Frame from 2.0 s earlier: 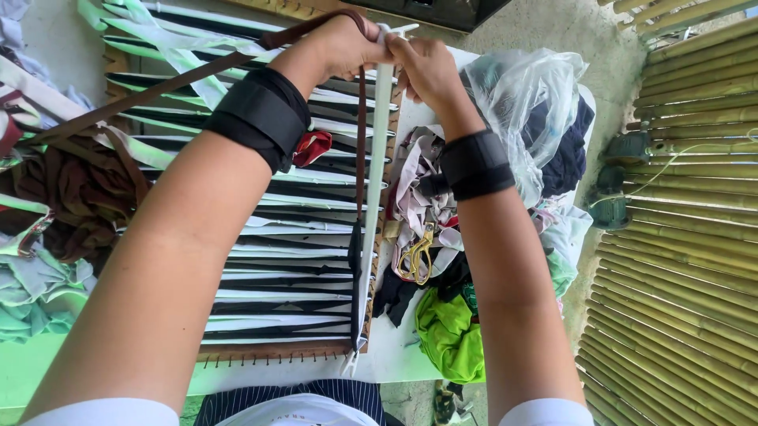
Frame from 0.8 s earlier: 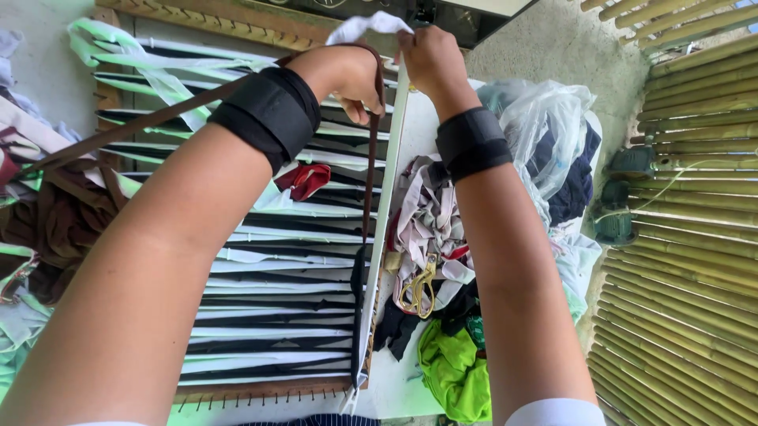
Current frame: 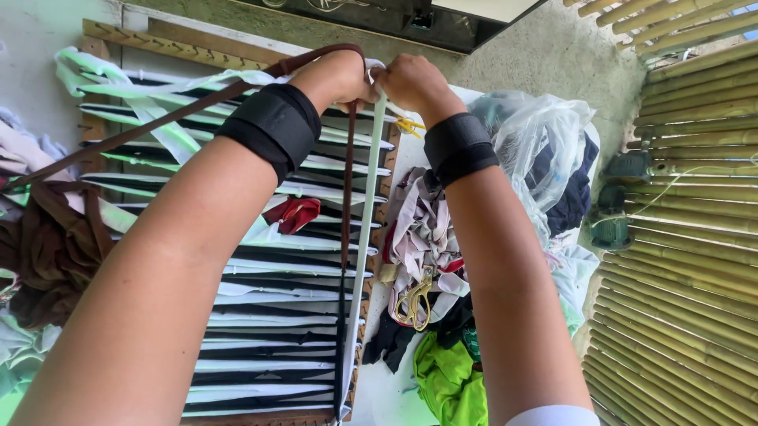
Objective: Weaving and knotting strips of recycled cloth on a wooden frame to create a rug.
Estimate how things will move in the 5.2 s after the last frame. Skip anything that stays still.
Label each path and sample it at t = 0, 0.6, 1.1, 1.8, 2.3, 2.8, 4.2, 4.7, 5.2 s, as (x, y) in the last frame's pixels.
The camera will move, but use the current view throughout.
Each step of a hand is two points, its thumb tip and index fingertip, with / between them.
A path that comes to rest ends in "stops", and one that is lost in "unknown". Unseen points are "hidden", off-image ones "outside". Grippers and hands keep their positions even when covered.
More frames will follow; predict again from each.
long brown cloth strip: (282, 66) (291, 78) (287, 65) (286, 73) (292, 44) (294, 118) (247, 60) (242, 61) (249, 65)
long white knotted cloth strip: (377, 73) (249, 89) (246, 78) (258, 86) (300, 15) (189, 67) (215, 43) (212, 46) (209, 47)
left hand: (375, 97)/(366, 98) (387, 111)/(376, 108) (379, 97)/(372, 99) (376, 92)/(368, 83) (340, 83)/(326, 39) (268, 156)/(261, 165) unknown
right hand: (373, 71)/(388, 88) (375, 71)/(386, 96) (367, 117)/(385, 111) (369, 116)/(377, 112) (373, 110)/(371, 104) (370, 117)/(375, 107) (371, 117)/(376, 113) (368, 118)/(373, 115) (387, 125)/(389, 94)

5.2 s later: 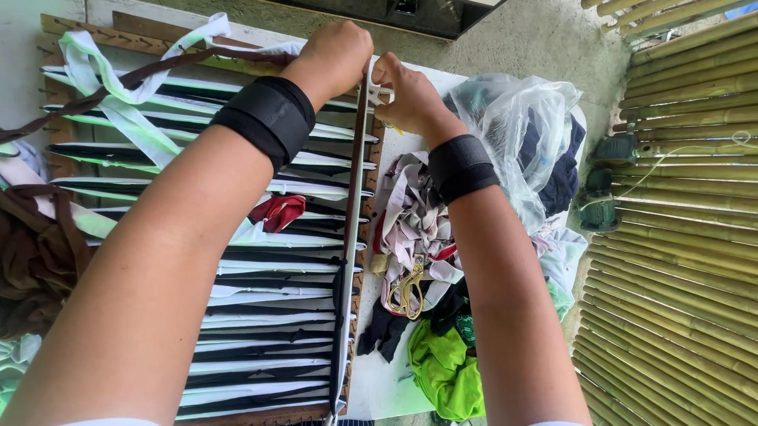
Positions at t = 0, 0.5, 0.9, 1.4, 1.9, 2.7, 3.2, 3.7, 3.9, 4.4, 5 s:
long brown cloth strip: (237, 53) (241, 54) (239, 55) (244, 55) (241, 61) (241, 70) (243, 67) (247, 60) (243, 57) (241, 57) (320, 218)
long white knotted cloth strip: (195, 35) (198, 36) (194, 36) (202, 37) (204, 44) (207, 42) (214, 42) (218, 33) (216, 33) (204, 26) (203, 201)
white clothespin: (379, 92) (378, 94) (389, 100) (374, 68) (373, 73) (365, 55) (361, 64) (358, 72) (355, 74) (345, 80) (345, 80)
left hand: (354, 68)/(355, 65) (348, 63)/(352, 59) (347, 58)/(351, 59) (358, 61)/(355, 61) (351, 58)/(355, 54) (337, 135)/(337, 134) (342, 141)/(339, 138) (338, 147)/(340, 135) (328, 126)/(326, 117) (180, 33)/(171, 17) (277, 281)/(271, 278)
right hand: (377, 110)/(378, 78) (382, 108)/(384, 88) (399, 103)/(403, 93) (361, 96)/(379, 72) (367, 99)/(379, 75) (367, 74)/(376, 67) (360, 54)/(370, 50) (352, 71)/(375, 58) (343, 69)/(366, 44) (311, 156)/(309, 132) (314, 237)/(308, 237)

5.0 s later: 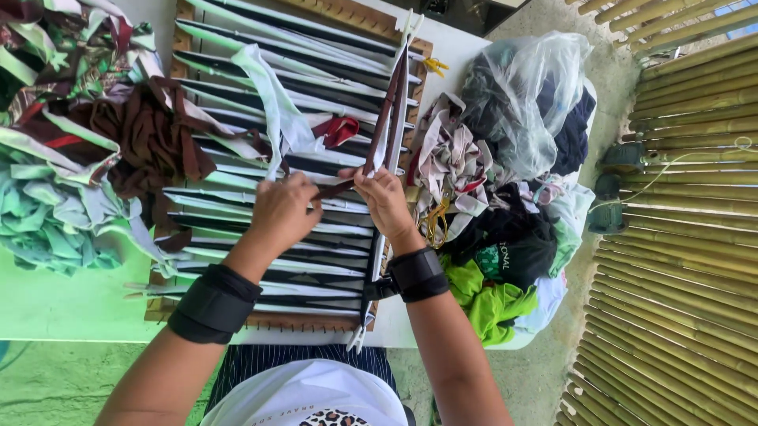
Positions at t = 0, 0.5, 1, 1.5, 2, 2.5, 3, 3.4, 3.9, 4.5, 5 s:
long brown cloth strip: (367, 160) (388, 216) (356, 231) (369, 228) (376, 225) (405, 216) (379, 248) (342, 214) (329, 262) (355, 224) (346, 191)
long white knotted cloth strip: (278, 124) (341, 243) (335, 251) (326, 260) (326, 228) (263, 224) (242, 208) (341, 201) (322, 200) (288, 178) (291, 188)
red cloth strip: (336, 130) (336, 130) (336, 130) (336, 130) (336, 130) (207, 179) (209, 204) (147, 180) (108, 218) stops
left hand: (320, 211)/(315, 208) (328, 243)/(315, 235) (337, 332)/(340, 302) (325, 311)/(338, 288) (322, 296)/(331, 266) (108, 222)/(98, 208) (315, 230)/(336, 193) (132, 192)/(117, 176) (265, 200)/(257, 192) (343, 189)/(345, 193) (331, 224)/(338, 231)
right hand: (360, 174)/(355, 174) (418, 191)/(418, 181) (344, 249)/(339, 228) (354, 239)/(369, 228) (361, 231)/(380, 222) (441, 207)/(436, 209) (442, 220)/(442, 199) (419, 213)/(425, 199) (357, 239)/(365, 224) (358, 239)/(357, 227) (350, 200)/(349, 188)

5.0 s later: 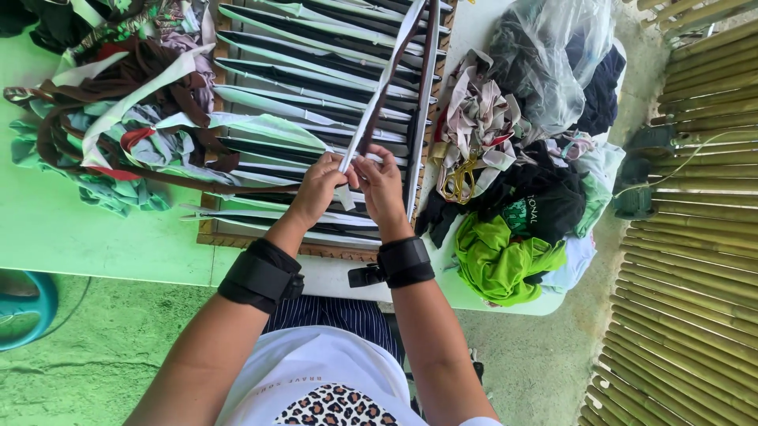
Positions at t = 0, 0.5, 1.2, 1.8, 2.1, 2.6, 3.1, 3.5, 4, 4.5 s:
long brown cloth strip: (361, 148) (364, 215) (404, 169) (360, 206) (386, 178) (378, 211) (384, 179) (368, 213) (372, 223) (382, 255)
long white knotted cloth strip: (308, 140) (311, 159) (348, 190) (319, 127) (336, 136) (320, 140) (310, 175) (324, 178) (314, 163) (336, 179)
left hand: (346, 175)/(353, 183) (294, 131)/(300, 126) (342, 201)/(350, 205) (201, 136)/(186, 99) (370, 170)/(366, 165) (337, 173)/(340, 176) (351, 201)/(360, 215) (294, 160)/(299, 159) (370, 170)/(371, 174) (397, 198)/(391, 190)
right hand: (365, 157)/(365, 147) (372, 187)/(371, 188) (390, 176)/(385, 178) (397, 177)/(395, 183) (364, 183)/(367, 189) (402, 193)/(392, 193) (376, 186)/(367, 186) (404, 184)/(404, 188) (395, 194)/(389, 193) (406, 235)/(396, 241)

